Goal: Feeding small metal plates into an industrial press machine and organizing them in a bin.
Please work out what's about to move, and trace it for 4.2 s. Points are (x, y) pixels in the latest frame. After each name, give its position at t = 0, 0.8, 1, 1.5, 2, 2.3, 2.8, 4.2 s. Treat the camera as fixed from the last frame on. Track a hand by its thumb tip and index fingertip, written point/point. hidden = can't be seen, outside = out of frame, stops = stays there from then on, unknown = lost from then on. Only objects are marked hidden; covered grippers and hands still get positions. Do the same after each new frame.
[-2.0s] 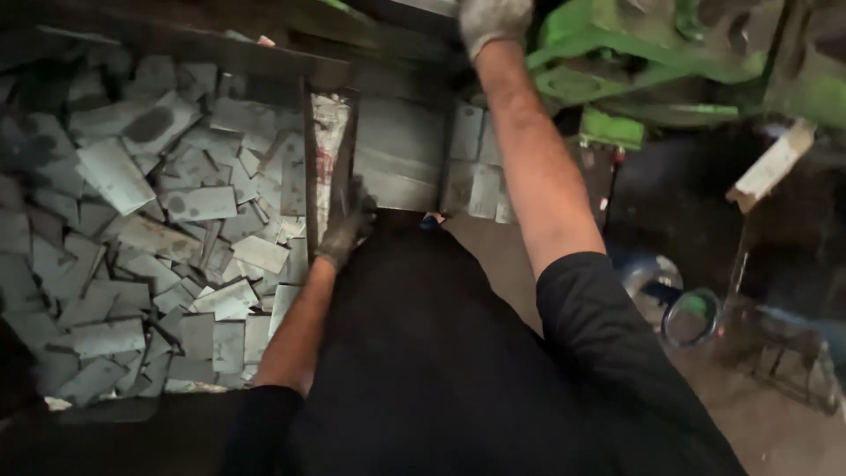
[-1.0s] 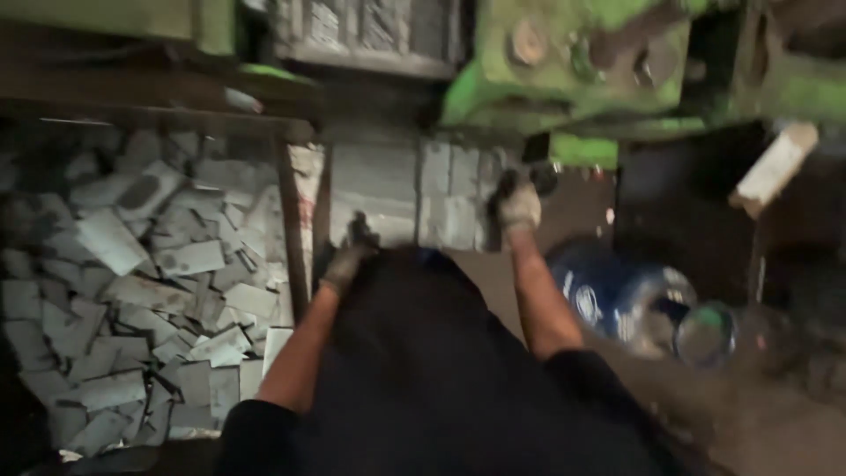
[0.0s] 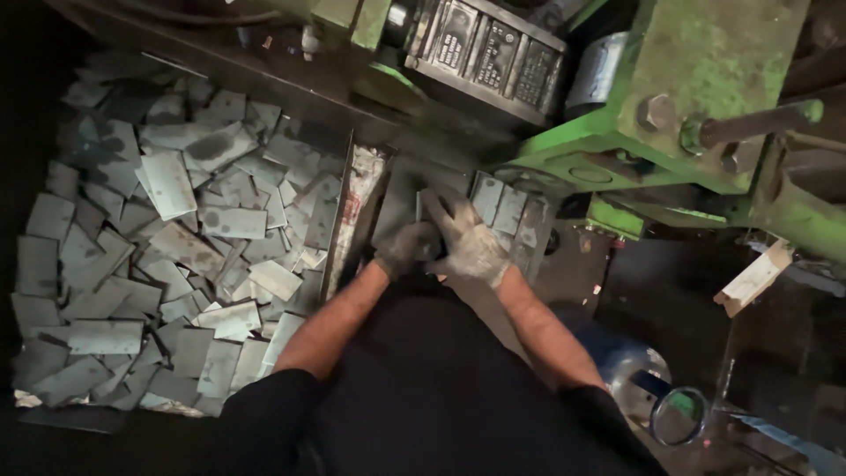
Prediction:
small grey metal plate: (434, 212) (437, 29) (428, 23) stops
small grey metal plate: (426, 216) (450, 12) (457, 31) (475, 38) stops
left hand: (431, 240)/(438, 242) (333, 219)/(356, 211) (327, 214)/(351, 212) (328, 207)/(353, 204) (332, 203)/(360, 202) (336, 203)/(359, 205) (345, 214)/(361, 213) (406, 237)/(422, 233)
right hand: (432, 270)/(427, 190) (418, 68)/outside (443, 81)/outside (493, 76)/outside (505, 39)/(525, 22) (504, 52)/(515, 22) (466, 39)/(470, 23) (570, 247)/(575, 239)

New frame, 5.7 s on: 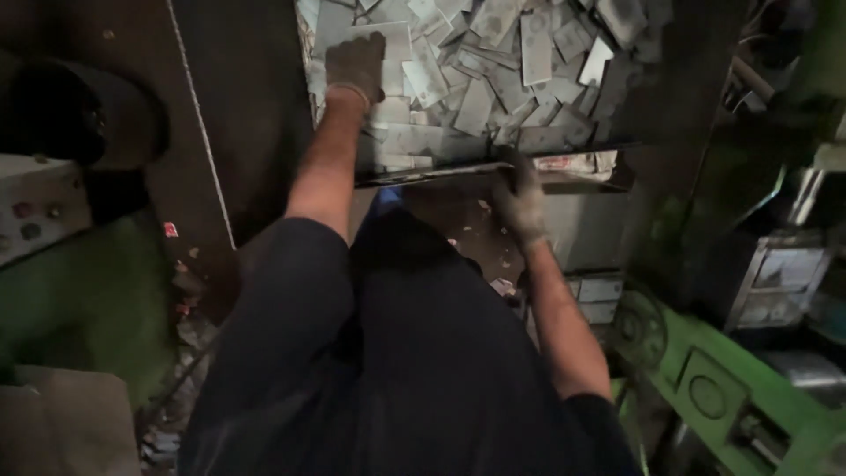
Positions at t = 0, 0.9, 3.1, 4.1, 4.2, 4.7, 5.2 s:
rectangular steel plate: (383, 56) (400, 43) (450, 271) (496, 200) (494, 199) (487, 203) (495, 206)
left hand: (381, 97)/(378, 44) (406, 45)/(385, 19) (463, 281)/(458, 264) (497, 220)/(498, 193) (490, 216)/(488, 196) (484, 221)/(483, 195) (501, 219)/(491, 203)
right hand: (499, 174)/(506, 149) (471, 140)/(485, 127) unknown

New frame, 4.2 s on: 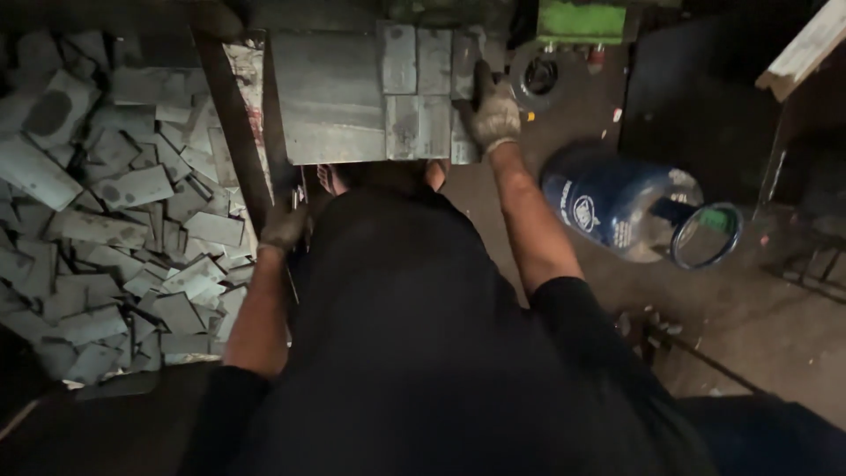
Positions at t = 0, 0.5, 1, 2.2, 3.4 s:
rectangular steel plate: (295, 196) (296, 203) (298, 198) (302, 218) (301, 204)
left hand: (305, 206)/(295, 198) (308, 213)/(292, 202) (308, 198)/(299, 199) (322, 220)/(314, 230) (309, 206)/(300, 199)
right hand: (459, 105)/(483, 63) (465, 90)/(478, 54) (461, 137)/(482, 103) outside (441, 146)/(452, 103)

